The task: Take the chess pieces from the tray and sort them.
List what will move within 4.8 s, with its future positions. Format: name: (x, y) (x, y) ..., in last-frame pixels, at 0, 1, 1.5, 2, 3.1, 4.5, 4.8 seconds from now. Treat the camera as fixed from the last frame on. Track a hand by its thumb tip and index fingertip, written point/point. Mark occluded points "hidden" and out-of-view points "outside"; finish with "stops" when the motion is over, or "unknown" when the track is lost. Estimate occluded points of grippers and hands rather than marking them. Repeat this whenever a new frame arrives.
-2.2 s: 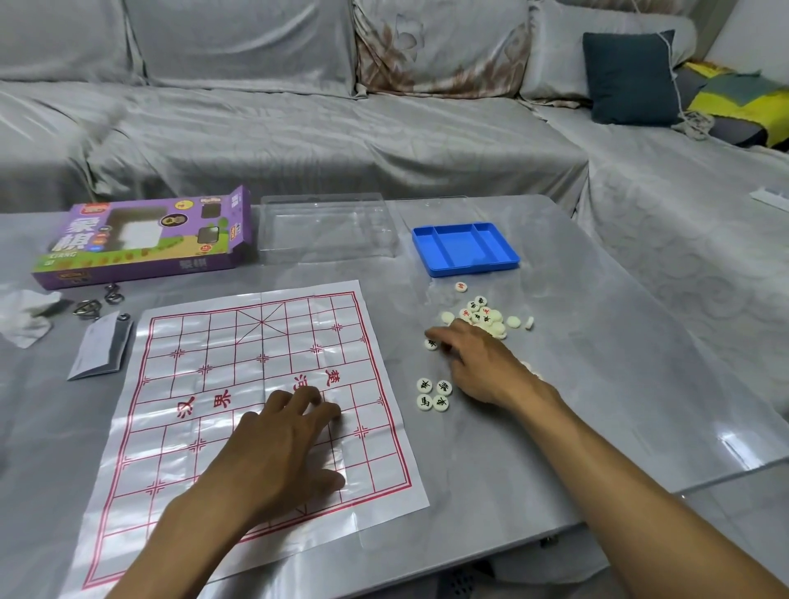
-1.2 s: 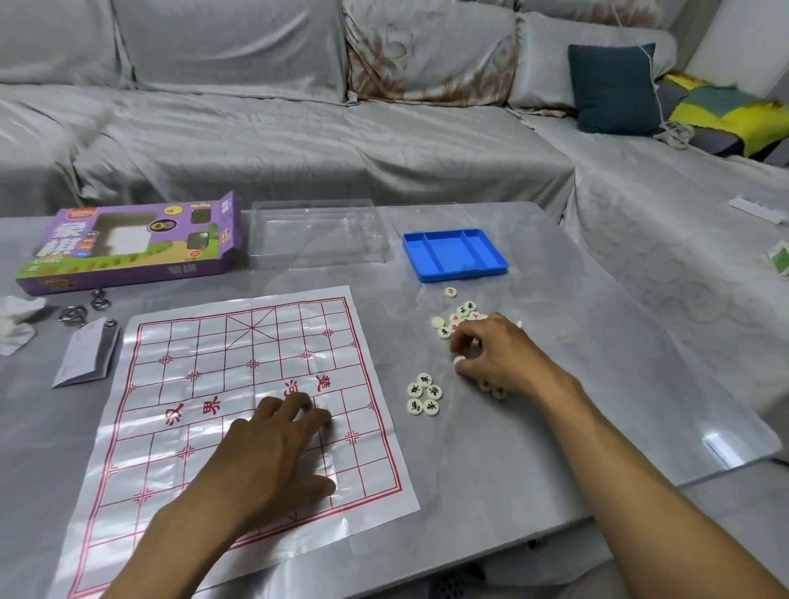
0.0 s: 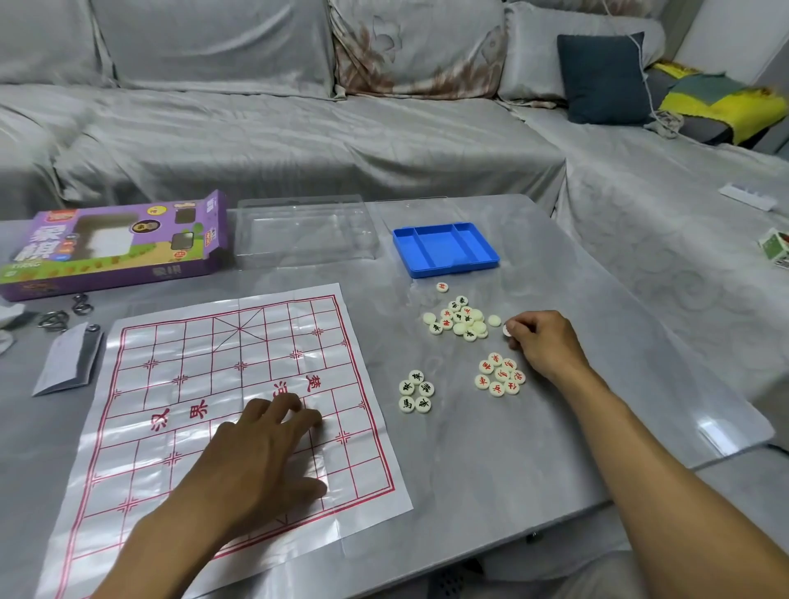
round chess piece with black character: (507, 330) (498, 338) (510, 334) (501, 342) (436, 387) stops
round chess piece with black character: hidden hidden hidden (481, 331) (480, 333) (416, 371) (416, 371)
right hand: (512, 321)/(502, 332) (495, 334)/(499, 337) (520, 323)/(513, 328) (495, 344)/(502, 339) (477, 337)/(478, 330) (511, 336)/(479, 339) (469, 337)/(468, 337)

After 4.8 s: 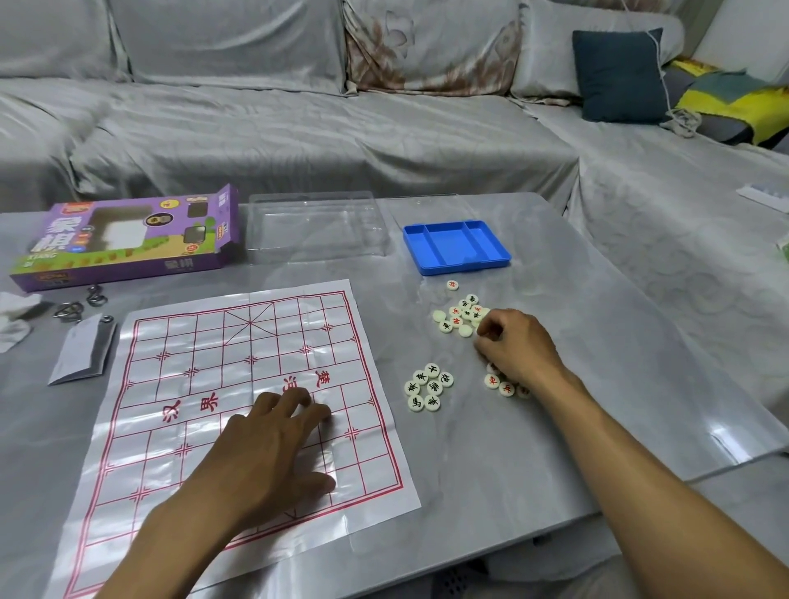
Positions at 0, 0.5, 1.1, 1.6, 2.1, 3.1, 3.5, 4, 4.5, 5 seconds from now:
round chess piece with black character: (481, 340) (438, 376) stops
round chess piece with black character: (465, 330) (462, 331) (459, 332) (462, 345) (444, 364) stops
round chess piece with black character: (445, 326) (445, 326) (445, 326) (445, 326) (445, 333) (430, 360) stops
round chess piece with red character: hidden hidden (456, 320) (456, 320) (456, 323) (456, 328) (459, 339) (488, 364) hidden hidden
round chess piece with black character: hidden hidden hidden hidden hidden hidden hidden (474, 323) (437, 349) (437, 349)
right hand: (479, 336)/(478, 336) (465, 352)/(438, 363) (461, 332)/(465, 342) (461, 340)/(457, 344) (473, 333)/(443, 330) (465, 331)/(453, 318) (466, 341)/(452, 337) (483, 326)/(471, 318) (485, 319)/(467, 304) (487, 331)/(483, 331)

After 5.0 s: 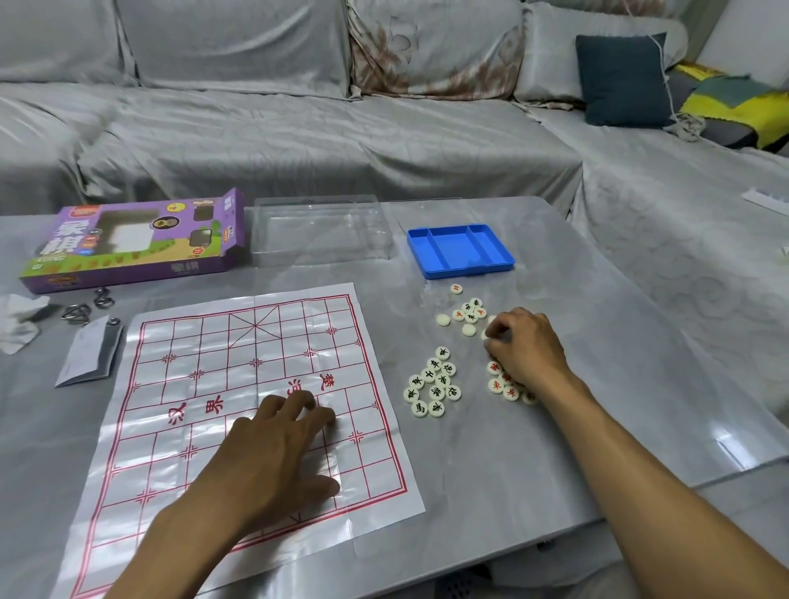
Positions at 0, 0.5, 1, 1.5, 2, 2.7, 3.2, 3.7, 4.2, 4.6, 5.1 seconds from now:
round chess piece with black character: (487, 335) (485, 338) (474, 341) (457, 354) (464, 362) (476, 369) hidden hidden hidden hidden hidden
round chess piece with black character: (469, 330) (469, 330) (469, 330) (469, 330) (469, 330) (469, 330) (469, 330) (465, 344) (473, 341) (451, 352) hidden
right hand: (491, 335)/(487, 335) (499, 329)/(489, 328) (473, 343)/(477, 338) (497, 329)/(483, 334) (463, 356)/(458, 354) (472, 371)/(477, 361) (482, 367)/(473, 362) (462, 349)/(468, 349) (480, 331)/(469, 331) (454, 347)/(449, 345) (413, 410)/(410, 352)

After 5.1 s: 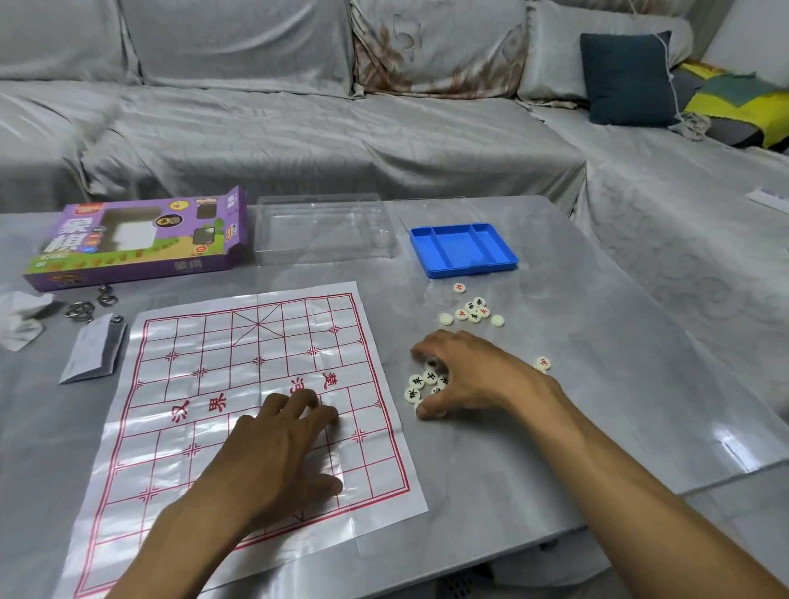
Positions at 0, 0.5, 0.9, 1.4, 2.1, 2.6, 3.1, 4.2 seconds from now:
round chess piece with red character: (497, 320) (497, 320) (497, 320) (497, 320) (497, 320) (486, 338) (483, 337) hidden
right hand: (417, 409)/(413, 351) (414, 388)/(411, 362) (425, 371)/(428, 345) (411, 376)/(419, 349) (490, 379)/(486, 368) (490, 333)/(485, 333) (483, 333)/(479, 336) (492, 336)/(469, 342)

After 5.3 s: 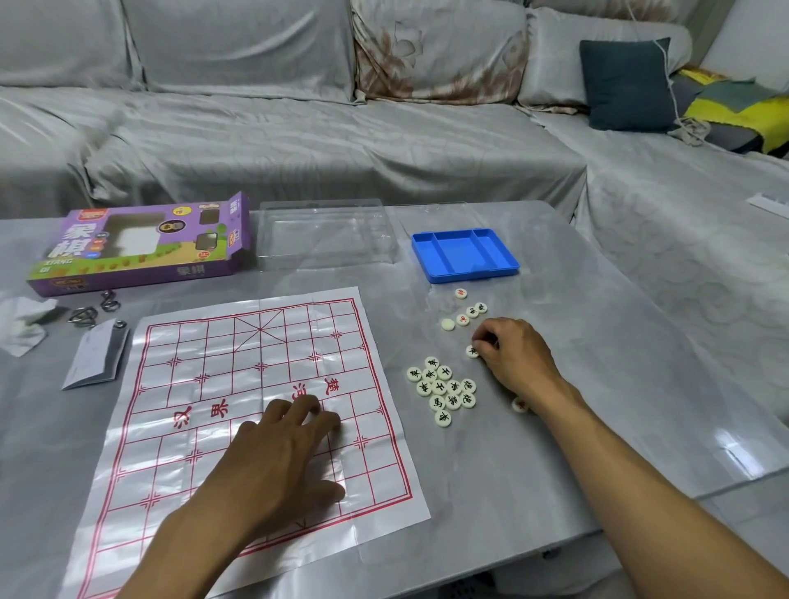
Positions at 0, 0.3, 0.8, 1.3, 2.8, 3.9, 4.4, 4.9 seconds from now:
round chess piece with black character: (472, 351) (463, 363) (458, 375) (458, 375) (458, 375) (458, 375) hidden hidden
round chess piece with red character: (461, 293) (461, 293) (461, 293) (461, 293) (461, 293) (461, 293) (460, 291) (475, 319)
round cream chess piece: (448, 324) (448, 324) (448, 324) (448, 324) (477, 350) hidden hidden hidden
round chess piece with black character: (471, 312) (471, 312) (471, 312) (471, 312) (471, 312) (438, 340) (436, 352) (436, 352)
right hand: (479, 338)/(475, 344) (463, 356)/(464, 360) (500, 354)/(494, 344) (513, 328)/(497, 328) (479, 337)/(474, 340) (474, 339)/(439, 341) (477, 318)/(466, 281) (487, 316)/(467, 311)

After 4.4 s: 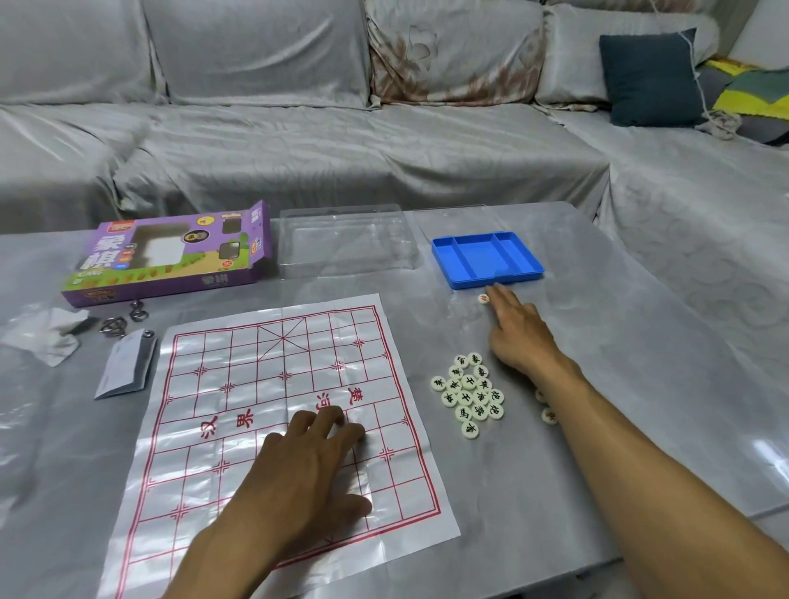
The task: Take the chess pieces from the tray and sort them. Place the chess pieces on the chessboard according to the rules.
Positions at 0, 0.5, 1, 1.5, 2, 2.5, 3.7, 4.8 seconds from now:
round chess piece with red character: (483, 298) (500, 326) (527, 368) stops
round chess piece with black character: (470, 430) (470, 430) (470, 430) (468, 432) (454, 426) (362, 472) stops
round chess piece with black character: hidden hidden hidden hidden hidden hidden (470, 416) (384, 448)
left hand: (377, 501)/(374, 426) (378, 498)/(372, 426) (378, 493)/(373, 424) (372, 498)/(366, 434) (381, 495)/(370, 435) (303, 491)/(310, 441) (311, 481)/(314, 436) (311, 480)/(313, 435)
right hand: (501, 325)/(489, 287) (512, 323)/(491, 318) (546, 356)/(519, 348) (464, 431)/(474, 419) (449, 421)/(455, 424) (389, 426)/(392, 429) (473, 409)/(473, 416) (478, 401)/(483, 408)

